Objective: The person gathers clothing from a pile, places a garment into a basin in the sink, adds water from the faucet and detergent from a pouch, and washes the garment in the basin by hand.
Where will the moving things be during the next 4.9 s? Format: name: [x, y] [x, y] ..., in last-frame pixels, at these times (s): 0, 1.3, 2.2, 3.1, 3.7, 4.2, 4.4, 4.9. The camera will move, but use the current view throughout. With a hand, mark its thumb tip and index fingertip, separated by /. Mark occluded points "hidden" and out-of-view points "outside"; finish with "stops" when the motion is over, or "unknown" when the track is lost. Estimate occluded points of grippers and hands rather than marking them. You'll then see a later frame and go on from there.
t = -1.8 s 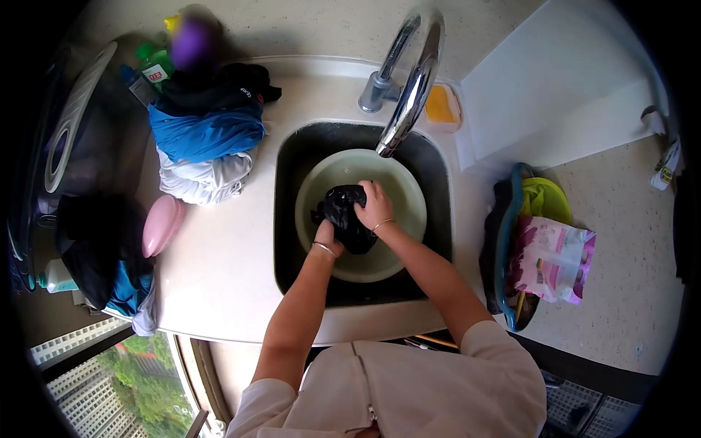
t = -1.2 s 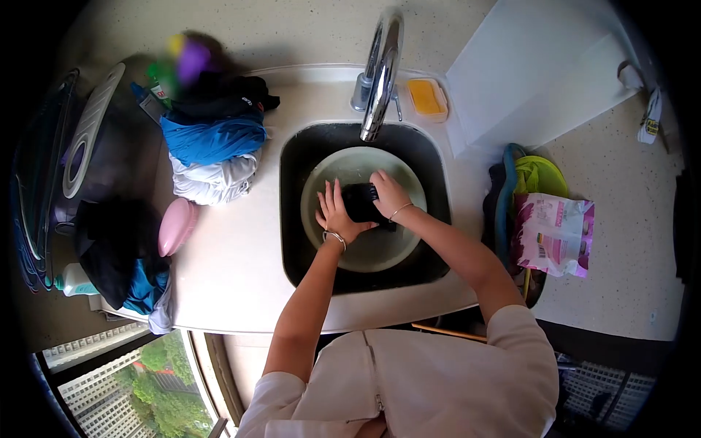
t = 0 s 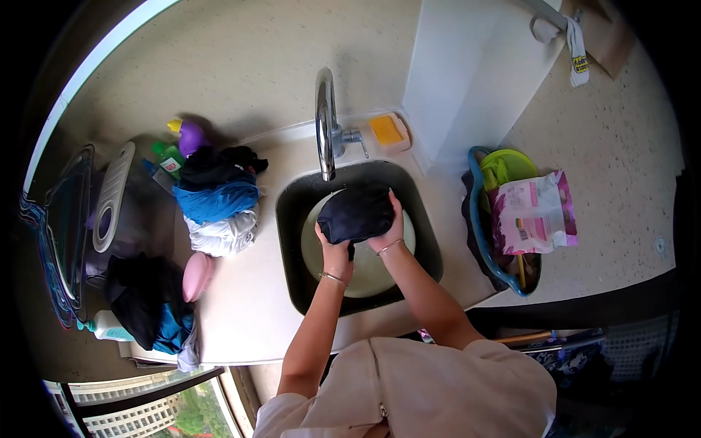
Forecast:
dark grey garment: [356, 215] [371, 256] [386, 273] [183, 168] [205, 171] hidden hidden hidden
left hand: [350, 232]/[326, 214] [374, 273]/[381, 257] [400, 302]/[405, 289] [154, 148]/[128, 156] [216, 183]/[194, 164] unknown
right hand: [392, 192]/[372, 188] [342, 227]/[337, 234] [353, 274]/[357, 273] [213, 136]/[216, 146] [332, 268]/[327, 251] unknown

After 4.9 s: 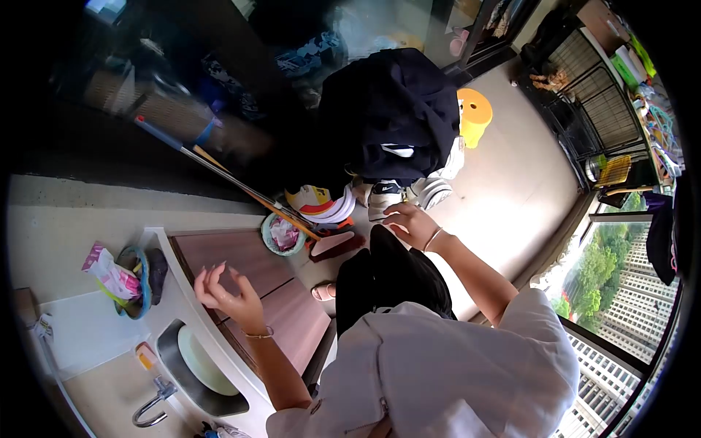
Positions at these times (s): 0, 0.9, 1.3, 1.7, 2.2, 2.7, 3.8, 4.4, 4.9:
black shorts with white stripes: hidden hidden hidden [440, 70] [440, 70] hidden [567, 43] [660, 173] [129, 370]
large navy garment: [389, 109] [417, 113] [483, 97] [446, 118] [443, 128] [446, 123] [442, 138] [372, 168] [372, 168]
left hand: [233, 273]/[221, 267] [386, 78]/[402, 65] [504, 49]/[528, 52] [414, 148]/[418, 86] [405, 99]/[416, 86] [416, 97]/[434, 88] [376, 143]/[390, 136] [451, 154]/[412, 86] [132, 345]/[135, 316]
right hand: [394, 228]/[387, 224] [495, 262]/[495, 256] [485, 188]/[522, 168] [490, 138]/[502, 137] [495, 163]/[499, 164] [477, 152]/[482, 159] unknown

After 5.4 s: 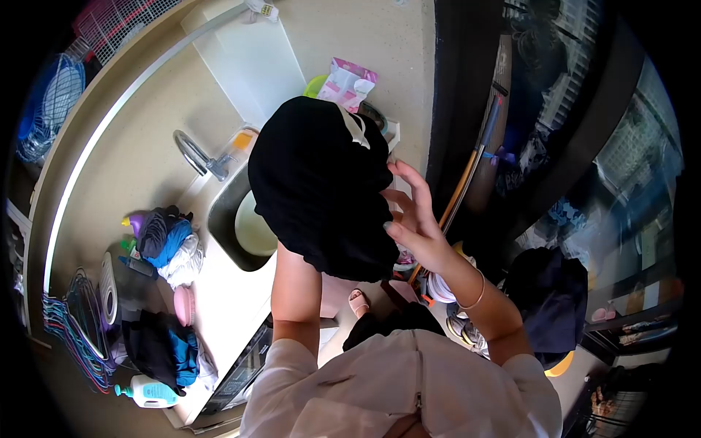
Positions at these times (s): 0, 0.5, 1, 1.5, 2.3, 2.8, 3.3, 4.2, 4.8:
black shorts with white stripes: [323, 186] [412, 187] [470, 226] [459, 272] [218, 194] [180, 165] [199, 168] [179, 155] [185, 157]
left hand: [287, 144]/[314, 131] [357, 172]/[368, 168] [437, 213]/[429, 171] [382, 271]/[371, 262] [187, 243]/[165, 206] [131, 154]/[136, 147] [148, 194]/[149, 180] [156, 177]/[160, 156] [160, 162]/[171, 151]
right hand: [385, 231]/[401, 164] [456, 152]/[450, 115] [508, 176]/[480, 149] [529, 236]/[530, 234] [335, 114]/[289, 118] [205, 91]/[174, 89] [191, 95]/[197, 99] [187, 152]/[185, 108] [217, 173]/[205, 131]

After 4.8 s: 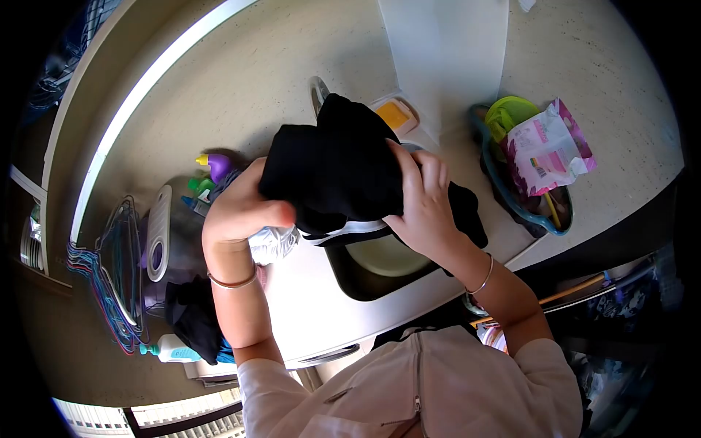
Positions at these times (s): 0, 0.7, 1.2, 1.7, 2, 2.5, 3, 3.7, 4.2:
black shorts with white stripes: [342, 175] [351, 185] [361, 186] [378, 184] [374, 188] [371, 196] [354, 185] [350, 190] [336, 203]
left hand: [304, 218]/[321, 162] [344, 105]/[339, 99] [312, 135]/[305, 133] [367, 115]/[369, 121] [362, 149]/[361, 133] [383, 134]/[368, 145] [289, 90]/[280, 104] [192, 143]/[183, 149] [246, 154]/[232, 143]
right hand: [380, 211]/[395, 144] [371, 175]/[375, 161] [383, 168]/[394, 152] [409, 155]/[422, 117] [416, 150]/[427, 124] [396, 164]/[391, 160] [405, 180]/[416, 140] [418, 162]/[417, 155] [369, 177]/[350, 134]

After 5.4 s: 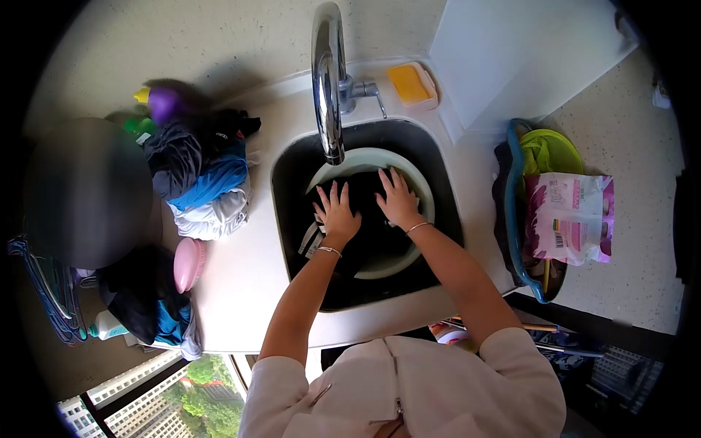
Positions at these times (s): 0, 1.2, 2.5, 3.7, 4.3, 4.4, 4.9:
black shorts with white stripes: [364, 219] [352, 207] [370, 210] [362, 218] [359, 194] [360, 203] [368, 217]
left hand: [356, 214]/[344, 184] [369, 220]/[353, 195] [355, 192]/[338, 185] [333, 213]/[340, 200] [298, 193]/[300, 170] [319, 193]/[318, 177] [364, 213]/[354, 201]
right hand: [378, 194]/[382, 169] [371, 204]/[373, 185] [361, 183]/[366, 182] [383, 234]/[379, 213] [426, 142]/[423, 121] [395, 166]/[393, 148] [369, 210]/[371, 192]

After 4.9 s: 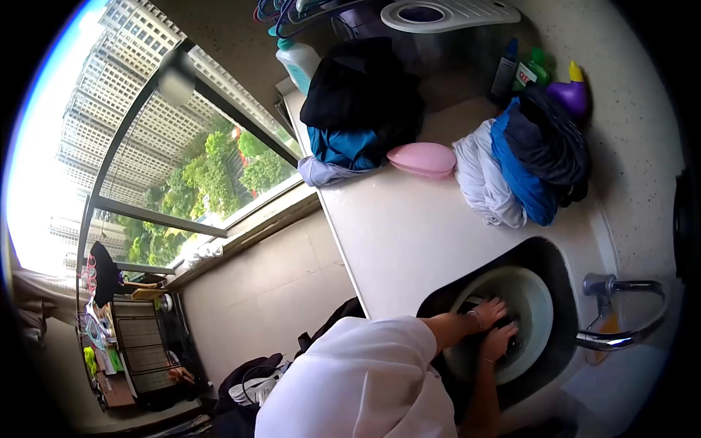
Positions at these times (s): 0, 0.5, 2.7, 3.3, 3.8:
black shorts with white stripes: [491, 326] [514, 341] hidden [490, 317] [498, 332]
left hand: [494, 322]/[503, 309] [523, 325]/[525, 314] [497, 311]/[483, 285] [492, 305]/[466, 302] [495, 305]/[480, 326]
right hand: [498, 326]/[513, 323] [536, 336]/[543, 336] [454, 333]/[486, 322] [497, 332]/[512, 326] [522, 342]/[539, 327]

